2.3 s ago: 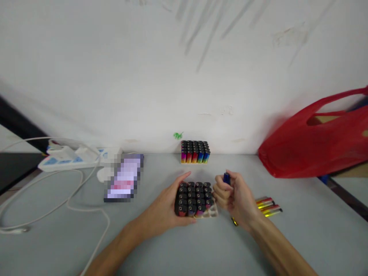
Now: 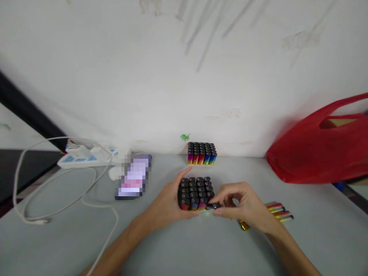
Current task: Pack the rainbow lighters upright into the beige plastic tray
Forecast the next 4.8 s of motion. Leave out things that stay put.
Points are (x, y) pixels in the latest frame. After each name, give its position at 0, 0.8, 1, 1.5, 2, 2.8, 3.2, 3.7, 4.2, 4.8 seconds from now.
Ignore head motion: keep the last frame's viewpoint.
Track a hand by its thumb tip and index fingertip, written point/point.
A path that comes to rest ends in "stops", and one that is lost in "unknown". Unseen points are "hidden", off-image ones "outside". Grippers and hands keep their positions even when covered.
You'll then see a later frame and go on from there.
beige plastic tray of rainbow lighters: (197, 195) (197, 195) (198, 194) (197, 194) (198, 201) (199, 206) stops
silver and gold lighter: (246, 225) (246, 225) (246, 225) (239, 211) (229, 179) (232, 186) (234, 187) (231, 186) (227, 185) (222, 189)
left hand: (199, 215)/(193, 169) (198, 215)/(193, 170) (198, 215)/(193, 170) (198, 214)/(196, 172) (197, 221)/(197, 175) (198, 227)/(201, 179) (200, 230)/(199, 175) (199, 233)/(200, 176) (201, 227)/(200, 176) (202, 226)/(201, 177)
right hand: (211, 214)/(210, 205) (243, 178)/(241, 178) (256, 201)/(259, 206) (242, 215)/(241, 208) (223, 174)/(226, 186) (227, 172)/(233, 196) (226, 174)/(233, 196) (226, 173)/(224, 192) (221, 176)/(215, 183) (216, 180)/(215, 181)

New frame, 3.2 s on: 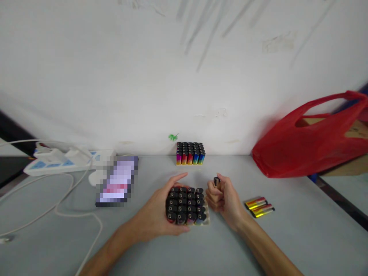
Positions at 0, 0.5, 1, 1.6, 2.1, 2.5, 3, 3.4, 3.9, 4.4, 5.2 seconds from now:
silver and gold lighter: (217, 186) (215, 185) (212, 185) (207, 189) (208, 198) (208, 199) (209, 196) (210, 198) stops
red and gold lighter: (264, 211) (264, 211) (264, 211) (264, 211) (264, 211) (264, 211) (264, 211) (264, 211) (264, 211) (254, 200) (239, 185)
right hand: (213, 173)/(220, 194) (213, 172)/(212, 191) (208, 176)/(203, 183) (204, 180)/(203, 181) (204, 186)/(204, 192) (205, 187)/(204, 192) (206, 187)/(204, 190) (204, 190)/(202, 192) (223, 177)/(220, 181) unknown

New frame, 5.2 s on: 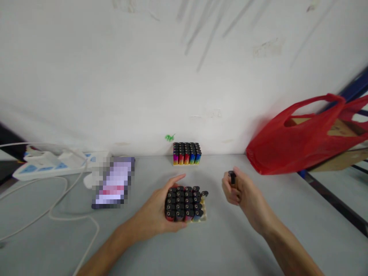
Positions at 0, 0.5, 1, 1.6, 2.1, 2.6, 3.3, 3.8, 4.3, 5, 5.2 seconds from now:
red and gold lighter: (233, 182) (211, 178) (214, 178) (210, 178) (207, 181) (204, 185) (202, 190) stops
red and gold lighter: (249, 198) (249, 198) (249, 198) (249, 198) (249, 198) (249, 198) (249, 198) (246, 201) (241, 189) (227, 175) (230, 175)
right hand: (230, 167)/(229, 189) (209, 169)/(217, 185) (210, 167)/(215, 186) (208, 167)/(208, 183) (210, 165)/(206, 180) (205, 172)/(203, 187) (203, 176)/(199, 186) (240, 177)/(246, 183) (234, 185)/(240, 193) (227, 161)/(227, 183) (230, 161)/(230, 183)

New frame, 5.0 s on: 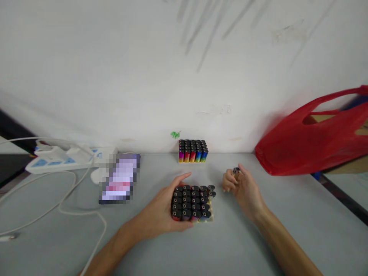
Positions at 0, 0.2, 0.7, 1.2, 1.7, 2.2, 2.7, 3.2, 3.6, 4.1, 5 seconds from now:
red and gold lighter: (236, 176) (239, 175) (231, 181) (228, 182) (228, 182) (227, 184) (228, 185) (228, 184) (228, 184) (228, 186) (221, 191)
right hand: (236, 161)/(236, 184) (240, 161)/(239, 184) (230, 166)/(232, 190) (227, 168)/(229, 191) (225, 170)/(228, 192) (225, 170)/(228, 192) (225, 173)/(230, 193) (225, 172)/(229, 192) (224, 172)/(230, 192) (222, 176)/(229, 193) (222, 184)/(214, 181)

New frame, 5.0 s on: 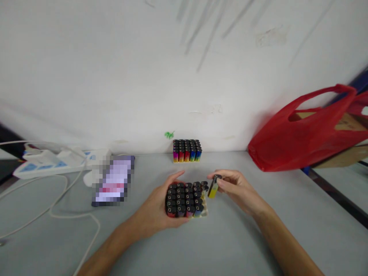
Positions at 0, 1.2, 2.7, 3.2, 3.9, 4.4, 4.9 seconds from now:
red and gold lighter: (213, 187) (207, 194) hidden hidden hidden hidden hidden
left hand: (190, 219)/(186, 173) (188, 217)/(182, 171) (183, 216)/(182, 168) (191, 226)/(185, 171) (189, 211)/(191, 174) (191, 224)/(183, 169) (180, 202)/(181, 168)
right hand: (215, 180)/(207, 178) (207, 196)/(204, 193) (185, 222)/(186, 181) (186, 228)/(186, 185) (192, 202)/(186, 179) (179, 225)/(181, 185) (163, 226)/(176, 189)

